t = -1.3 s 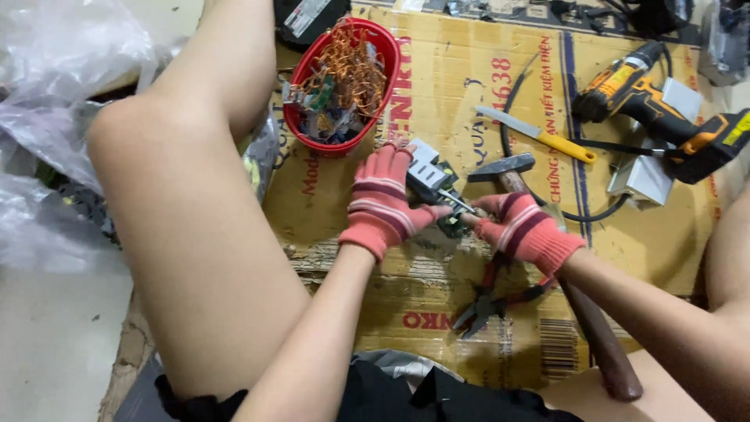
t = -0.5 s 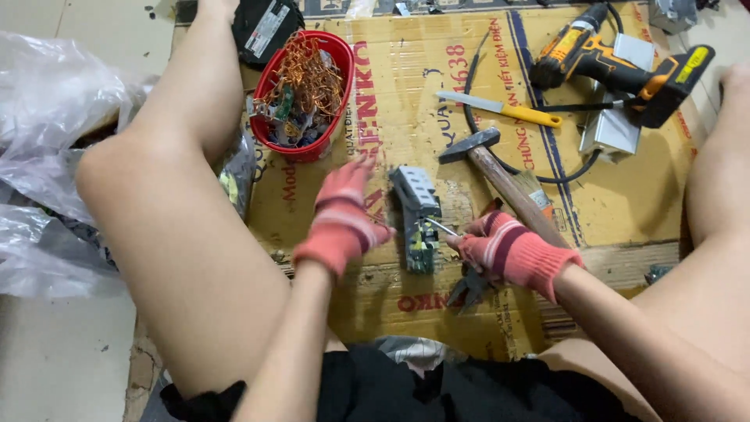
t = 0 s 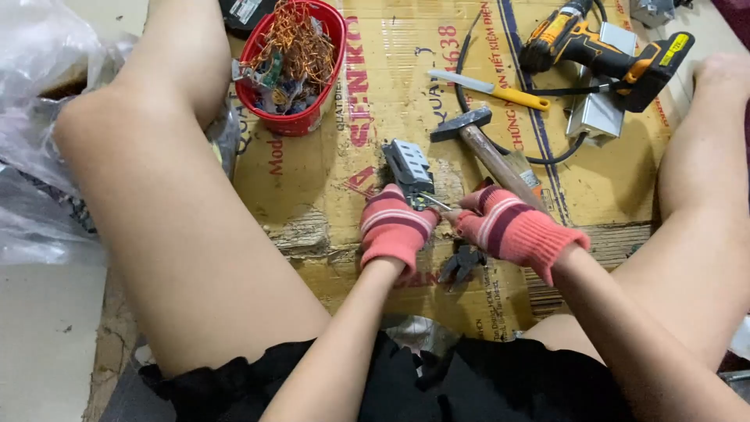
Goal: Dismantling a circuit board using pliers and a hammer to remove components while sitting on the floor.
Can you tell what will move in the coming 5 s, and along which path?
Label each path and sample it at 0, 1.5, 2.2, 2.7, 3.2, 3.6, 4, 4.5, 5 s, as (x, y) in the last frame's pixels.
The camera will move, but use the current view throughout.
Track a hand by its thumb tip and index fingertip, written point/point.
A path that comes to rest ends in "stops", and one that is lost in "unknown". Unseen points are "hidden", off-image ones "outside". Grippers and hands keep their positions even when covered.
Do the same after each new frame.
green circuit board: (417, 211) (412, 205) (408, 200) (394, 189) (369, 179) stops
grey slotted USB socket housing: (409, 165) (406, 164) (407, 162) (406, 157) (390, 148) stops
small screwdriver: (451, 211) (433, 209) (435, 209) (475, 219) (436, 185) (421, 175) (419, 181) (421, 182) (421, 175)
left hand: (447, 221)/(409, 200) (431, 204)/(400, 204) (433, 200)/(387, 175) (414, 196)/(397, 170) (385, 198)/(345, 170) (382, 193)/(348, 165) (384, 194)/(354, 165) stops
right hand: (459, 223)/(451, 213) (441, 223)/(444, 221) (444, 219)/(443, 209) (482, 236)/(480, 219) (434, 199)/(432, 186) (418, 188)/(409, 178) (422, 196)/(424, 186) (420, 191)/(421, 187) (425, 196)/(425, 186)

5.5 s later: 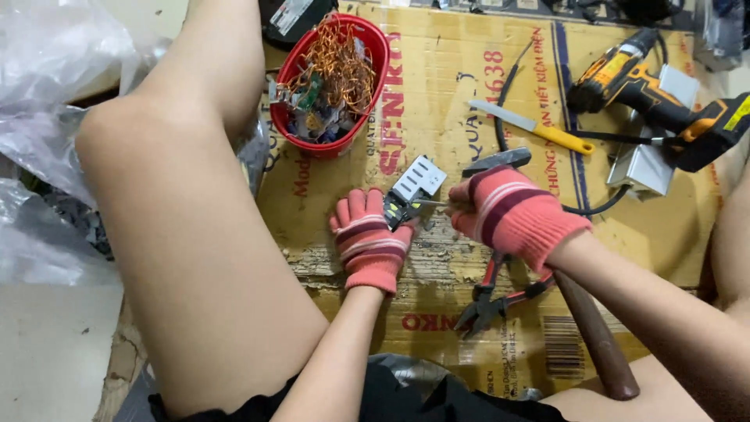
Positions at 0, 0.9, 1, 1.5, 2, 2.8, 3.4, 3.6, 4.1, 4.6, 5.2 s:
green circuit board: (397, 211) (402, 210) (398, 207) (400, 209) (437, 243) (433, 247) (439, 247) (439, 245) (442, 243) (445, 237) (446, 234)
grey slotted USB socket housing: (418, 181) (420, 180) (420, 177) (423, 178) (439, 200) (436, 199) (443, 197) (443, 196) (440, 195) (444, 194) (448, 193)
small screwdriver: (446, 204) (444, 221) (437, 223) (464, 209) (462, 257) (449, 257) (452, 267) (456, 269) (459, 267) (441, 258) (446, 244)
left hand: (410, 230)/(377, 197) (413, 226)/(378, 194) (412, 226)/(378, 194) (408, 230)/(375, 198) (437, 255)/(403, 222) (450, 259)/(419, 224) (455, 263)/(428, 230) (453, 263)/(427, 231) (441, 222)/(426, 225) (430, 216)/(420, 222) (426, 217)/(422, 233)
right hand: (468, 220)/(449, 216) (442, 234)/(442, 221) (440, 237)/(440, 230) (471, 228)/(467, 208) (461, 268)/(470, 261) (444, 284)/(456, 282) (449, 284)/(461, 280) (456, 279)/(466, 273) (461, 281)/(453, 277) (441, 277)/(435, 276) (436, 258)/(440, 262)

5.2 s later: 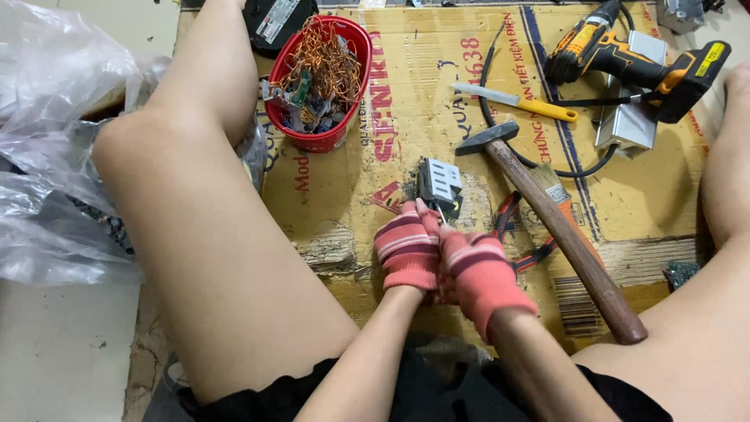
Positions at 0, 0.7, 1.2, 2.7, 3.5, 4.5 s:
green circuit board: (443, 218) (446, 213) (404, 199) (467, 232) (418, 197) hidden
grey slotted USB socket housing: (441, 183) (473, 159) (515, 85) (515, 85) (515, 85) (511, 77)
small screwdriver: (444, 224) (487, 166) (529, 191) (524, 219) (486, 229) (458, 211)
left hand: (422, 203)/(420, 221) (434, 215)/(429, 219) (395, 198)/(400, 209) (446, 207)/(442, 208) (390, 190)/(365, 177) (517, 99)/(491, 83)
right hand: (436, 237)/(441, 244) (540, 146)/(507, 139) (525, 192)/(524, 212) (498, 215)/(501, 217) (480, 244)/(495, 218) (532, 230)/(552, 213)

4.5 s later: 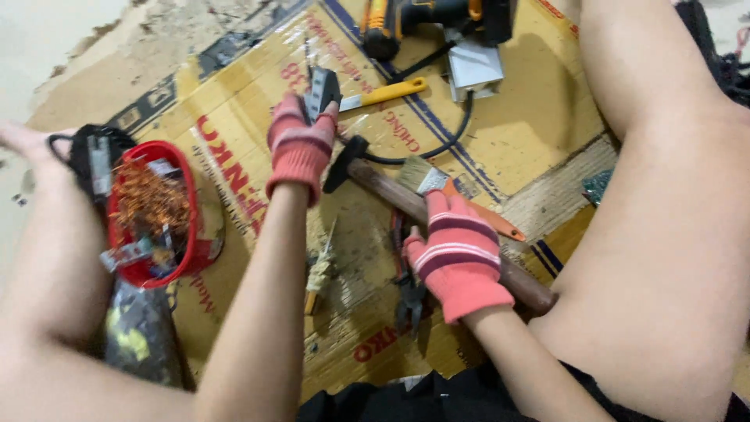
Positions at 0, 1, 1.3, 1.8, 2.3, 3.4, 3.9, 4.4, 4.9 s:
grey slotted USB socket housing: (320, 93) (299, 305) (311, 300) (329, 298) (387, 263) (378, 309) (357, 335) (341, 337) (347, 318)
small screwdriver: (319, 272) (319, 272) (319, 272) (319, 272) (319, 272) (319, 272) (319, 272) (308, 306) (360, 232)
hammer with wooden handle: (431, 223) (431, 223) (431, 223) (431, 223) (431, 223) (431, 223) (427, 252) (420, 325) (420, 325)
left hand: (336, 112)/(309, 107) (336, 316)/(313, 268) (349, 298)/(327, 268) (354, 324)/(332, 268) (382, 338)/(357, 278) (392, 367)/(367, 311) (375, 366)/(338, 324) (355, 352)/(320, 320) (360, 341)/(326, 310)
right hand: (416, 234)/(431, 202) (308, 343)/(316, 314) (305, 343)/(323, 300) (337, 295)/(337, 287) (389, 255)/(383, 232) (365, 270)/(371, 248) (433, 245)/(435, 218) (293, 285)/(335, 256) (354, 254)/(376, 247)

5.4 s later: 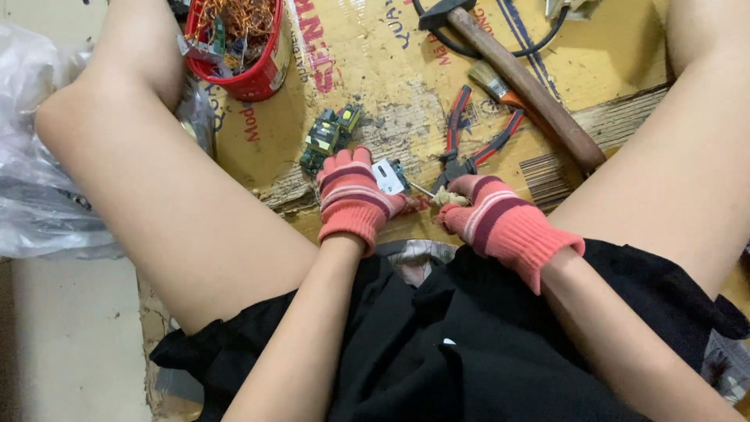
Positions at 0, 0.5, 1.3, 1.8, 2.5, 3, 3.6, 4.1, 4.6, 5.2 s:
small screwdriver: (441, 197) (433, 197) (428, 195) (424, 193) (424, 181) (438, 185) (423, 174) (405, 185) (405, 187) (453, 153)
left hand: (403, 201)/(364, 160) (400, 200)/(368, 150) (397, 198)/(376, 154) (397, 196)/(376, 150) (396, 194)/(374, 150) (396, 196)/(373, 150) (399, 196)/(378, 147) (399, 190)/(379, 143) (399, 183)/(376, 152) (390, 200)/(353, 149)
right hand: (446, 211)/(447, 196) (452, 205)/(444, 197) (437, 203)/(437, 189) (421, 205)/(424, 190) (429, 197)/(426, 183) (452, 187)/(443, 174) (428, 179)/(434, 175) (422, 191)/(428, 186) (412, 203)/(415, 193) (455, 163)/(458, 148)

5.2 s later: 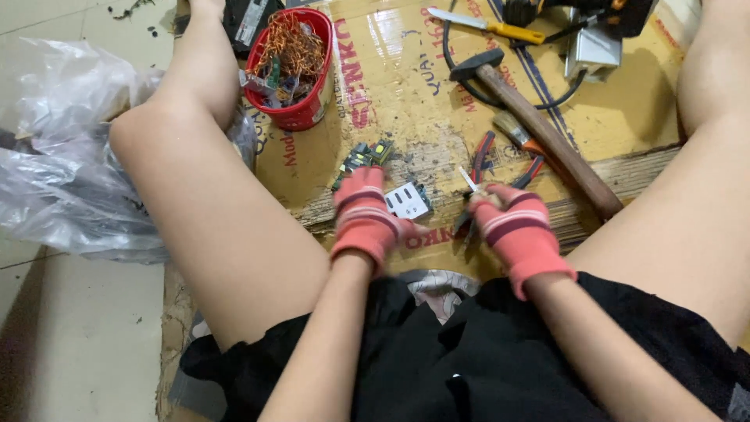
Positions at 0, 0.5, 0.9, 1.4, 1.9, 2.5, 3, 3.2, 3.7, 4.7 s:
grey slotted USB socket housing: (407, 202) (405, 200) (399, 172) (398, 170) (408, 178) (427, 195) (435, 208) (436, 212) (401, 161) (409, 152)
small screwdriver: (478, 193) (471, 198) (461, 194) (452, 200) (451, 200) (452, 203) (462, 167) (447, 172) stops
knife with yellow handle: (487, 25) (487, 25) (487, 25) (487, 25) (487, 25) (487, 25) (487, 25) (487, 25) (481, 12) (436, 125)
left hand: (414, 232)/(383, 182) (393, 220)/(378, 195) (388, 167)/(380, 185) (386, 184)/(380, 189) (409, 203)/(400, 203) (425, 234)/(423, 222) (416, 215)/(420, 184) (425, 229)/(424, 192) (413, 171)/(392, 160) (426, 175)/(406, 151)
right hand: (479, 203)/(481, 190) (476, 203)/(478, 191) (466, 198)/(467, 187) (464, 210)/(457, 194) (462, 209)/(455, 193) (451, 213)/(455, 200) (476, 154)/(479, 136) (490, 98)/(493, 85) outside (441, 126)/(436, 122)

